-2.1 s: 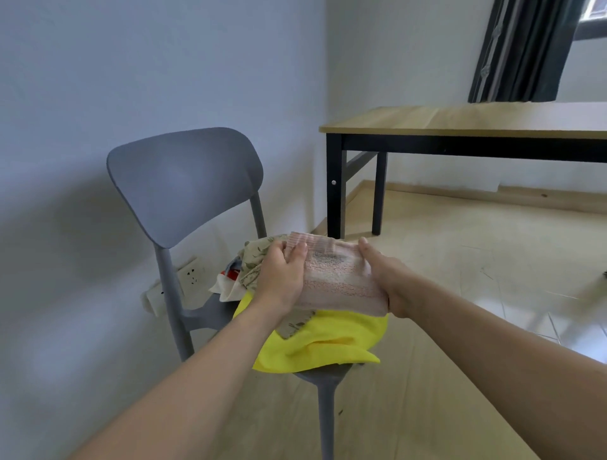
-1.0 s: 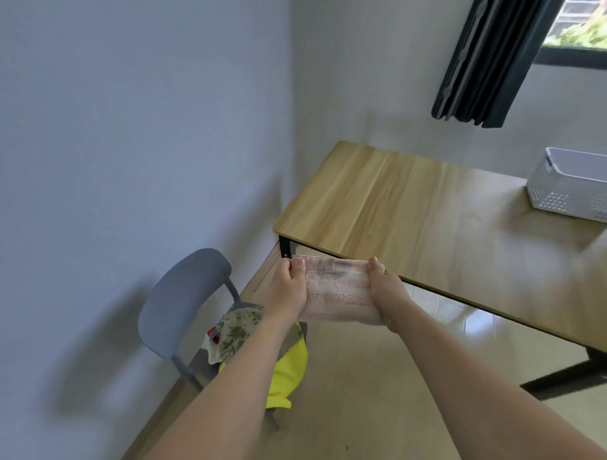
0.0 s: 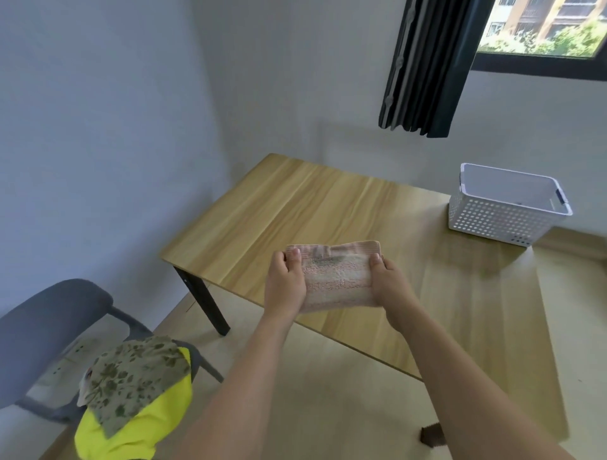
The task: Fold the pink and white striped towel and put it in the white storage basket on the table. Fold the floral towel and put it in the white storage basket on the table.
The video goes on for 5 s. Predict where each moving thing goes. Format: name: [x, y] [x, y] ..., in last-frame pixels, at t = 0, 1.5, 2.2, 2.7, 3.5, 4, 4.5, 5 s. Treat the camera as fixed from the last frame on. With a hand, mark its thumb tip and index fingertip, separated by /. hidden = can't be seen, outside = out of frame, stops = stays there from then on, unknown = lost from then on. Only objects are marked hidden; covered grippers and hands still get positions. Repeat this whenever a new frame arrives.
pink and white striped towel: [337, 276] [562, 157] [499, 207] [489, 222] [520, 199] [520, 199] hidden hidden
left hand: [294, 246]/[297, 261] [560, 153]/[545, 158] [488, 202]/[484, 209] [477, 218]/[469, 221] [501, 173]/[492, 170] [500, 180]/[480, 167] [417, 222]/[397, 203] [259, 268]/[242, 243]
right hand: [376, 254]/[363, 259] [564, 133]/[556, 140] [497, 189]/[489, 191] [494, 211]/[493, 206] [530, 172]/[515, 168] [538, 176]/[522, 162] [454, 224]/[437, 200] [327, 258]/[318, 229]

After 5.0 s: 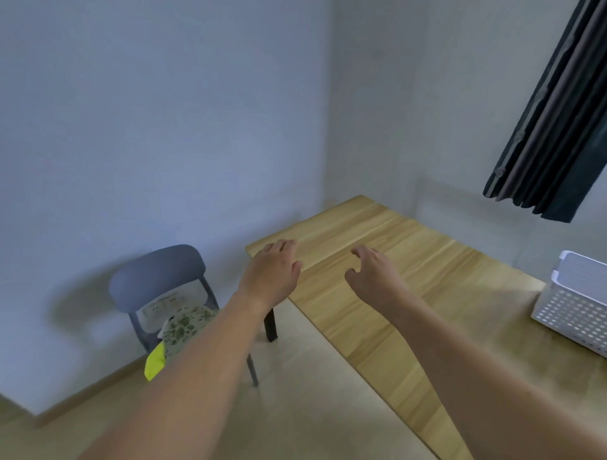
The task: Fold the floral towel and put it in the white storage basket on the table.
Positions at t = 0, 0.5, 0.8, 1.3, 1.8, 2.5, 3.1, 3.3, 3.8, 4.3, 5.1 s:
beige and green floral towel: [186, 327] [186, 327] [186, 327] [186, 327] [186, 327] [192, 331] [160, 318] [135, 340] [122, 423] [117, 411] [137, 421]
left hand: [299, 256]/[295, 238] [176, 234]/[183, 221] [142, 244]/[151, 233] [133, 258]/[144, 257] [175, 326]/[181, 325] [186, 353]/[188, 351] [134, 296]/[131, 307] [104, 309]/[108, 312] [119, 387]/[120, 390] [122, 388]/[116, 393] [123, 403]/[125, 404]
right hand: [351, 267]/[353, 246] [227, 245]/[239, 227] [182, 250]/[193, 240] [164, 258]/[174, 248] [196, 322]/[200, 315] [209, 352]/[214, 337] [176, 319]/[170, 318] [143, 332]/[130, 333] [149, 399]/[132, 401] [106, 418]/[133, 394] [145, 406]/[141, 406]

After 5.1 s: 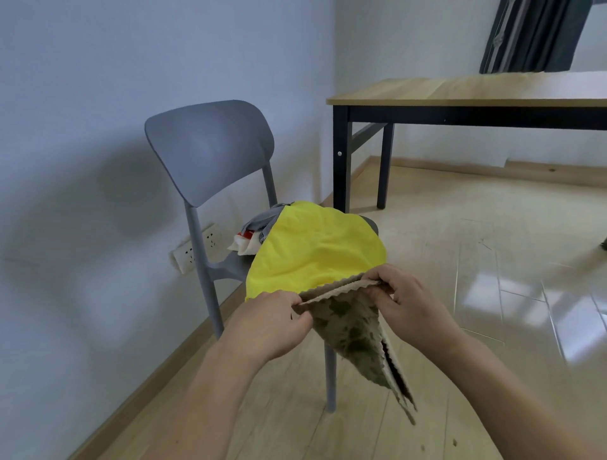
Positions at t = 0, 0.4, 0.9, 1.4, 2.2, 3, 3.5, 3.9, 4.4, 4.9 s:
beige and green floral towel: [356, 327] [339, 319] [336, 327] [343, 336] [326, 187] [328, 281] [328, 281] [335, 284] [341, 343] [351, 266]
left hand: [308, 307]/[303, 317] [299, 267]/[298, 275] [313, 269]/[292, 281] [288, 270]/[292, 262] [275, 163]/[280, 164] [289, 252]/[295, 255] [294, 248]/[303, 255] [288, 251]/[315, 249] [295, 297]/[314, 299] [315, 267]/[308, 269]
right hand: [367, 286]/[359, 288] [371, 277]/[376, 273] [374, 268]/[371, 276] [380, 260]/[365, 262] [379, 148]/[366, 150] [351, 244]/[346, 250] [355, 243]/[345, 248] [371, 240]/[358, 253] [356, 327]/[352, 322] [375, 261]/[366, 252]

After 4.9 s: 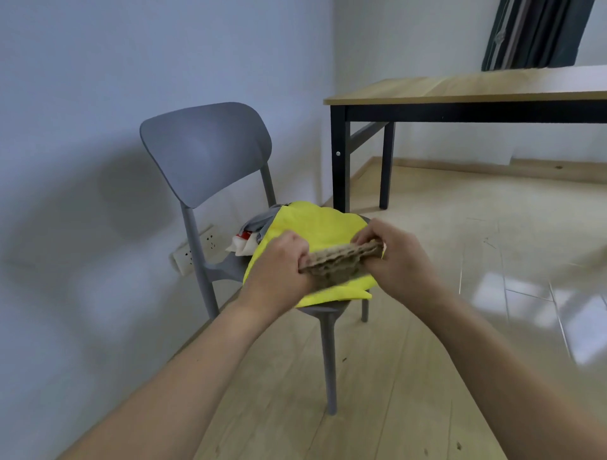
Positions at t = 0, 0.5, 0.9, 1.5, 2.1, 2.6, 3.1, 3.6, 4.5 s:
beige and green floral towel: [340, 263] [328, 282] [325, 276] [327, 276] [338, 264] [366, 239] [389, 141] outside outside
left hand: [307, 265]/[299, 266] [304, 297]/[303, 291] [305, 262]/[297, 273] [298, 262]/[292, 264] [298, 247]/[308, 239] [339, 207]/[338, 222] [355, 118]/[356, 129] outside outside
right hand: [368, 258]/[358, 249] [351, 295]/[345, 285] [342, 268]/[343, 272] [341, 263]/[357, 273] [364, 246]/[356, 245] [391, 209]/[383, 226] [403, 129]/[405, 143] outside outside

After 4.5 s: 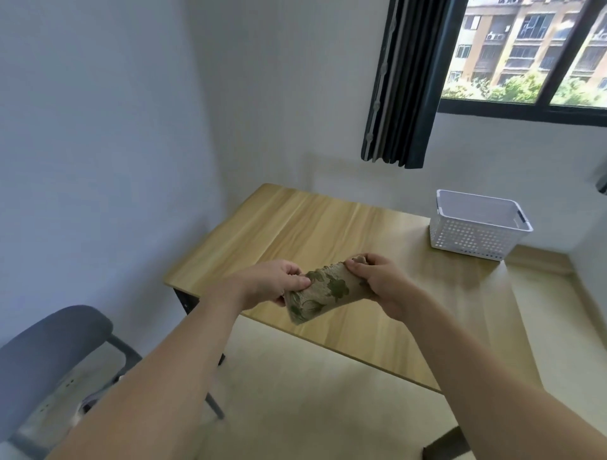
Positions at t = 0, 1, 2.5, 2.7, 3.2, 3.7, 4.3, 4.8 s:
beige and green floral towel: [328, 290] [526, 238] [449, 218] [445, 225] [442, 226] [478, 203] hidden hidden
left hand: [310, 282]/[307, 290] [515, 234]/[509, 234] [454, 225]/[454, 229] [451, 229]/[446, 234] [452, 229]/[446, 236] [468, 194]/[460, 196] [474, 197]/[460, 193] [456, 207]/[440, 200]
right hand: [342, 263]/[344, 267] [535, 221]/[520, 220] [449, 216]/[442, 213] [445, 219]/[437, 218] [444, 219]/[437, 220] [481, 193]/[473, 194] [507, 193]/[494, 191] [492, 209]/[479, 204]

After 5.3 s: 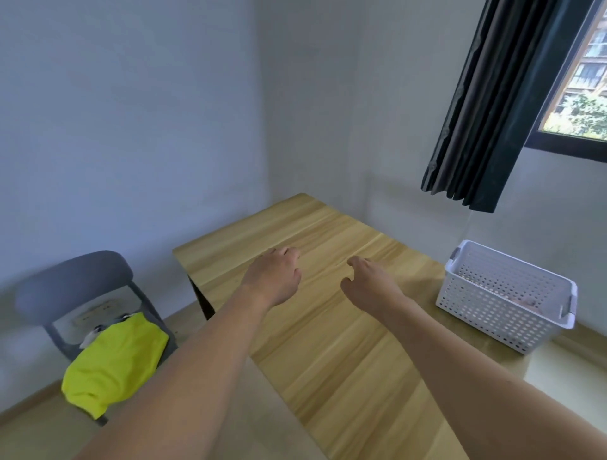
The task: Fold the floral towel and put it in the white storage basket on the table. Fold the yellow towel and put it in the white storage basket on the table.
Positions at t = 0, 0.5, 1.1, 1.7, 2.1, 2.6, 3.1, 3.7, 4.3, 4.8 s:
yellow towel: [116, 364] [116, 364] [116, 364] [116, 364] [116, 364] [125, 353] [95, 361] [7, 385] outside outside
left hand: [298, 263]/[297, 249] [160, 255]/[169, 246] [35, 259]/[47, 255] [12, 270]/[22, 271] [64, 282]/[70, 284] [135, 312]/[136, 313] [119, 304]/[117, 311] [42, 309]/[46, 313] outside [16, 408]/[9, 414]
right hand: [348, 277]/[350, 257] [210, 272]/[222, 255] [70, 273]/[90, 260] [52, 279]/[73, 269] [96, 293]/[109, 286] [153, 325]/[161, 321] [139, 336]/[142, 338] [77, 358]/[78, 360] [23, 401]/[19, 397] [43, 416]/[37, 415]

